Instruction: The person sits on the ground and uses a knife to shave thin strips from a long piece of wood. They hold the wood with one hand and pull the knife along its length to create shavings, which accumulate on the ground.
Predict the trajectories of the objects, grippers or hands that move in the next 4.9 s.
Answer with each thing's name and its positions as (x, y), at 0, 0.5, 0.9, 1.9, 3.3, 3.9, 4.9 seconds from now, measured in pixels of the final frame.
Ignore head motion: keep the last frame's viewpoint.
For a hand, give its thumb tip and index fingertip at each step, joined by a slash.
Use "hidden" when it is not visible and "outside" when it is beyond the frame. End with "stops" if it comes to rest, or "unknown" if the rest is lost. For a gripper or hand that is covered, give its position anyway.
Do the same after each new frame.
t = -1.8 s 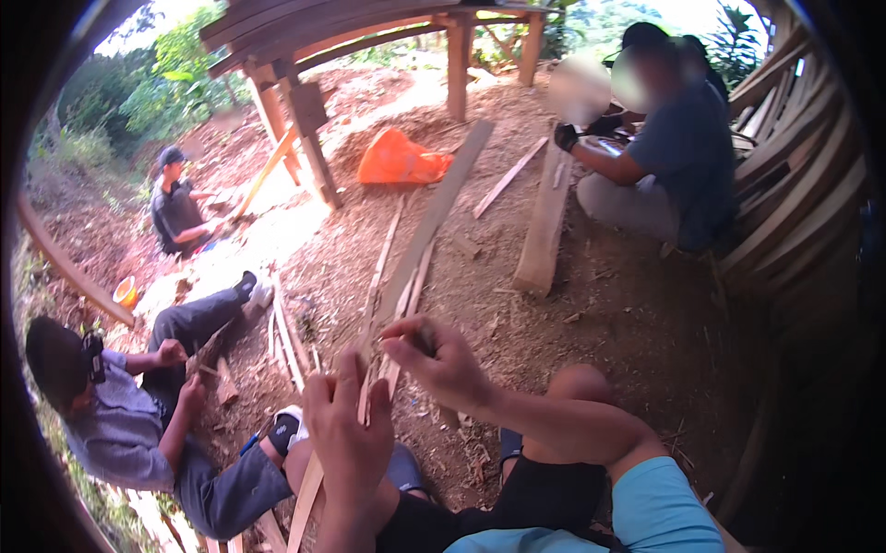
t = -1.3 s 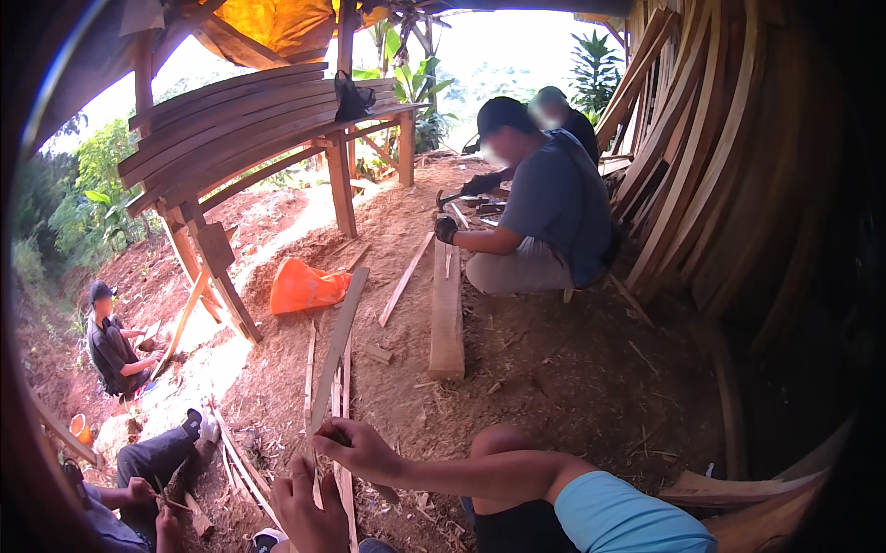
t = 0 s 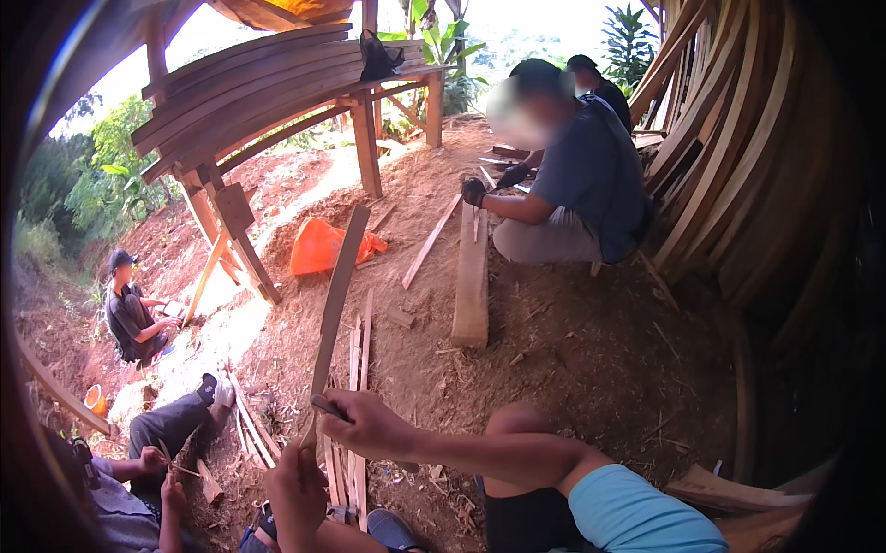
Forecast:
long thin wooden strip: (313, 411) (307, 419) (282, 434) (300, 429) (327, 421) (314, 414) (315, 429)
curved knife with wooden handle: (357, 429) (331, 423) (310, 432) (324, 409) (349, 396) (339, 411) (335, 414)
left hand: (307, 452)/(314, 457) (293, 444)/(295, 427) (273, 454)/(278, 433) (289, 464)/(290, 438) (316, 458)/(327, 463) (308, 456)/(318, 465) (322, 464)/(311, 445)
right hand: (324, 420)/(338, 422) (324, 418)/(332, 406) (310, 442)/(301, 421) (320, 418)/(315, 408) (343, 413)/(339, 401) (337, 424)/(330, 408) (337, 423)/(332, 409)

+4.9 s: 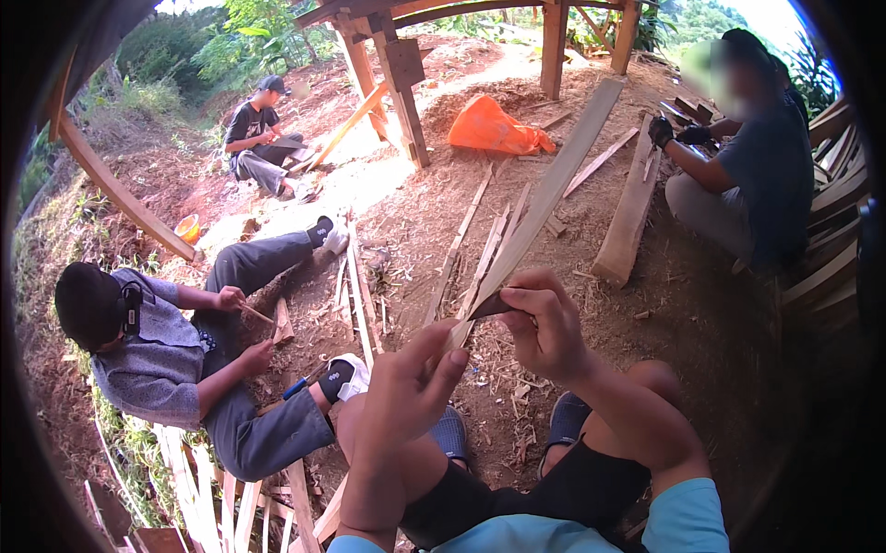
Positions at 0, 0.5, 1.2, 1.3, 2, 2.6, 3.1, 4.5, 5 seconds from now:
long thin wooden strip: (472, 310) (483, 294) (466, 298) (456, 304) (473, 308) (456, 313) (452, 318) (454, 304) (463, 310)
curved knife with wooden handle: (509, 300) (534, 269) (592, 246) (548, 271) (526, 283) (528, 301) (490, 308) (504, 279) (629, 242)
left hand: (464, 354)/(456, 327) (466, 353)/(462, 334) (460, 338)/(456, 323) (454, 335)/(457, 320) (465, 345)/(474, 331) (448, 347)/(454, 331) (445, 359)/(443, 334) (451, 345)/(453, 343) (458, 344)/(445, 367)
right hand: (504, 312)/(510, 293) (524, 282)/(532, 266) (584, 254)/(596, 232) (537, 282)/(545, 261) (519, 291)/(529, 275) (517, 314)/(530, 295) (484, 322)/(492, 302) (498, 291)/(511, 272) (640, 191)/(645, 189)

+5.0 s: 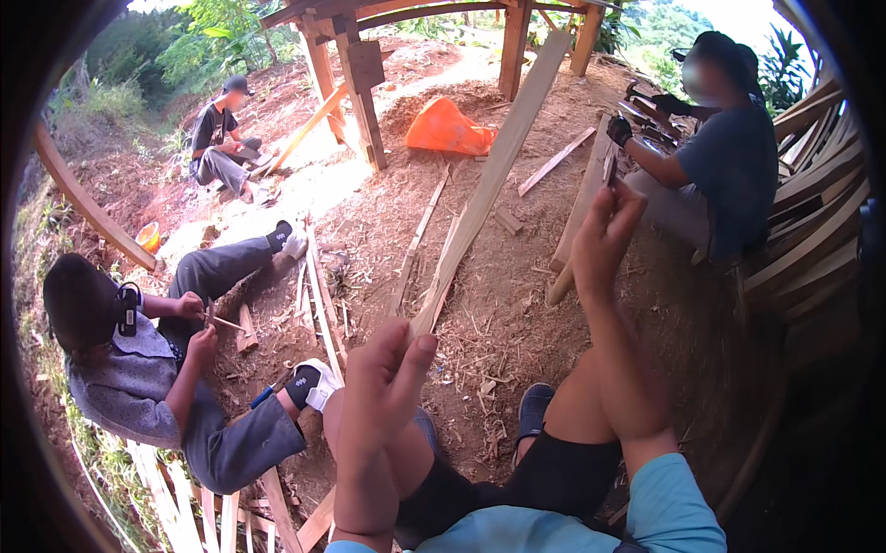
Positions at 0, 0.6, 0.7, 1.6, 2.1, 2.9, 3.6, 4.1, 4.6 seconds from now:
long thin wooden strip: (431, 304) (428, 294) (430, 291) (452, 305) (414, 316) (357, 364) (386, 378) (436, 391) (498, 341)
curved knife with wooden handle: (588, 235) (480, 266) (492, 255) (523, 295) (581, 236) (507, 305) (495, 290) (523, 311) (556, 316)
left hand: (427, 337)/(415, 360) (423, 330)/(423, 346) (428, 323)/(424, 342) (453, 338)/(435, 338) (421, 345)/(403, 341) (356, 386)/(354, 359) (382, 396)/(358, 398) (418, 416)/(426, 432) (475, 336)/(492, 354)
right hand: (598, 186)/(603, 185) (473, 277)/(481, 261) (484, 264)/(495, 251) (491, 268)/(487, 263) (576, 204)/(575, 205) (477, 324)/(486, 317) (475, 274)/(471, 266) (487, 284)/(489, 283) (541, 342)/(546, 279)

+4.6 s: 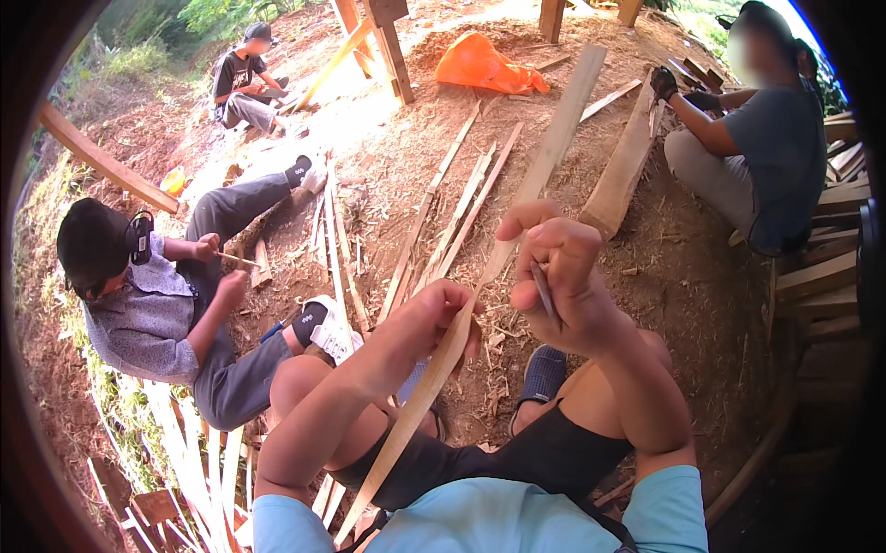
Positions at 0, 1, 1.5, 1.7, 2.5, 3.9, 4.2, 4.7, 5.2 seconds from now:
long thin wooden strip: (471, 304) (429, 297) (407, 304) (402, 315) (415, 317) (412, 307) (407, 316) (404, 312) (418, 316)
curved knife with wooden handle: (543, 283) (513, 225) (495, 289) (487, 292) (509, 287) (483, 277) (495, 248) (446, 303) (477, 309)
left hand: (449, 293)/(470, 316) (420, 281)/(440, 311) (392, 297)/(412, 319) (389, 304)/(412, 320) (404, 315)/(431, 325) (407, 318)/(432, 315) (402, 322)/(431, 314) (389, 307)/(413, 308) (409, 323)/(435, 321)
right hand: (519, 315)/(536, 232) (489, 243)/(496, 222) (449, 302)/(455, 288) (437, 316)/(447, 303) (459, 306)/(464, 303) (452, 291)/(462, 283) (477, 261)/(464, 228) (429, 319)/(416, 276) (439, 326)/(432, 314)

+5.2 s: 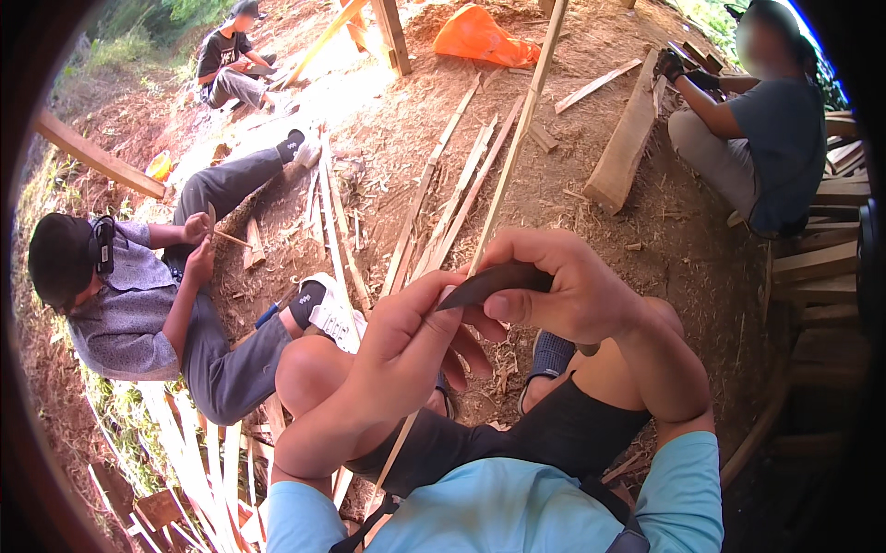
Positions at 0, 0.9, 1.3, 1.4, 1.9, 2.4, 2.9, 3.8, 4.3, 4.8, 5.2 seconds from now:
long thin wooden strip: (464, 290) (477, 294) (469, 292) (468, 295) (477, 306) (476, 285) (477, 292) (413, 365) (429, 362) (431, 375) (433, 387)
curved knife with wooden handle: (533, 281) (541, 289) (521, 274) (521, 277) (537, 283) (562, 270) (569, 265) (609, 247) (566, 274) (622, 262) (649, 215)
short flat wooden offcut: hidden hidden hidden hidden hidden hidden hidden (370, 136) (524, 103) (416, 134) (498, 81)
left hand: (455, 299)/(483, 295) (458, 302)/(481, 296) (450, 291)/(478, 290) (450, 292)/(478, 291) (459, 303)/(483, 299) (471, 292)/(488, 279) (471, 304)/(485, 294) (445, 322)/(468, 334) (483, 321)/(492, 315) (470, 327)/(506, 345) (464, 344)/(492, 371)
right hand: (492, 301)/(481, 288) (501, 279)/(498, 294) (491, 269)/(496, 276) (490, 272)/(498, 277) (502, 292)/(518, 285) (522, 229)/(529, 230) (519, 240)/(531, 243) (569, 257)/(579, 252) (516, 252)/(525, 257) (583, 257)/(586, 260) (617, 182)/(620, 181)

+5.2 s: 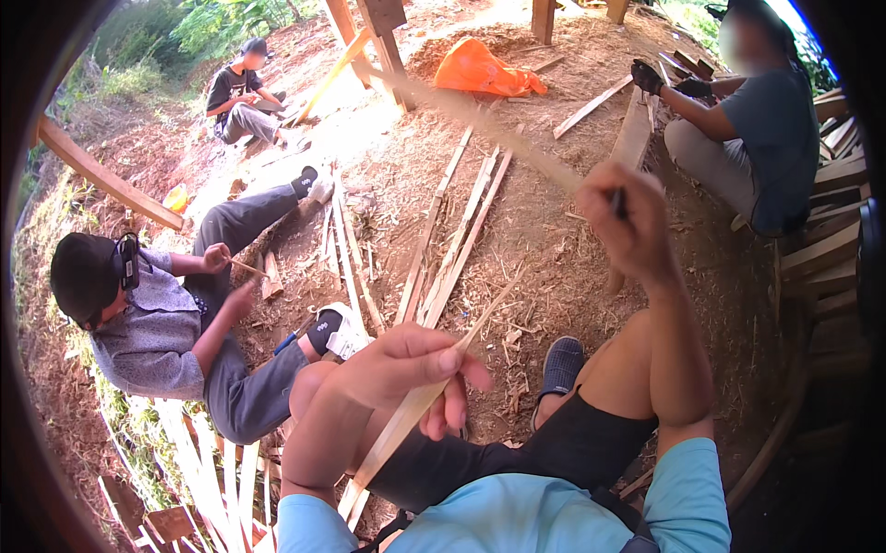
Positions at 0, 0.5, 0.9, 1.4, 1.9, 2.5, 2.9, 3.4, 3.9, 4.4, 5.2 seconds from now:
long thin wooden strip: (429, 387) (394, 366) (402, 376) (425, 357) (452, 365) (447, 363) (436, 375) (436, 374) (424, 392) (434, 390) (414, 387)
curved knife with wooden handle: (619, 224) (536, 236) (534, 291) (526, 281) (546, 261) (572, 256) (542, 289) (551, 267) (527, 280) (540, 268) (526, 288)
short flat wooden offcut: (478, 119) (492, 317) stops
left hand: (454, 348)/(483, 374) (377, 304)/(415, 285) (395, 267)/(453, 285) (447, 278)/(470, 267) (475, 300)/(492, 309) (455, 295)/(481, 292) (458, 301)/(472, 311) (461, 315)/(472, 333) (450, 312)/(457, 328) (467, 338)/(472, 368) (435, 280)/(460, 271)
right hand: (585, 197)/(590, 196) (511, 237)/(522, 212) (503, 244)/(503, 230) (486, 246)/(474, 239) (513, 211)/(502, 217) (544, 204)/(536, 214) (501, 268)/(491, 275) (557, 183)/(546, 200) (495, 250)/(487, 267) (525, 209)/(506, 229) (496, 260)/(476, 233)

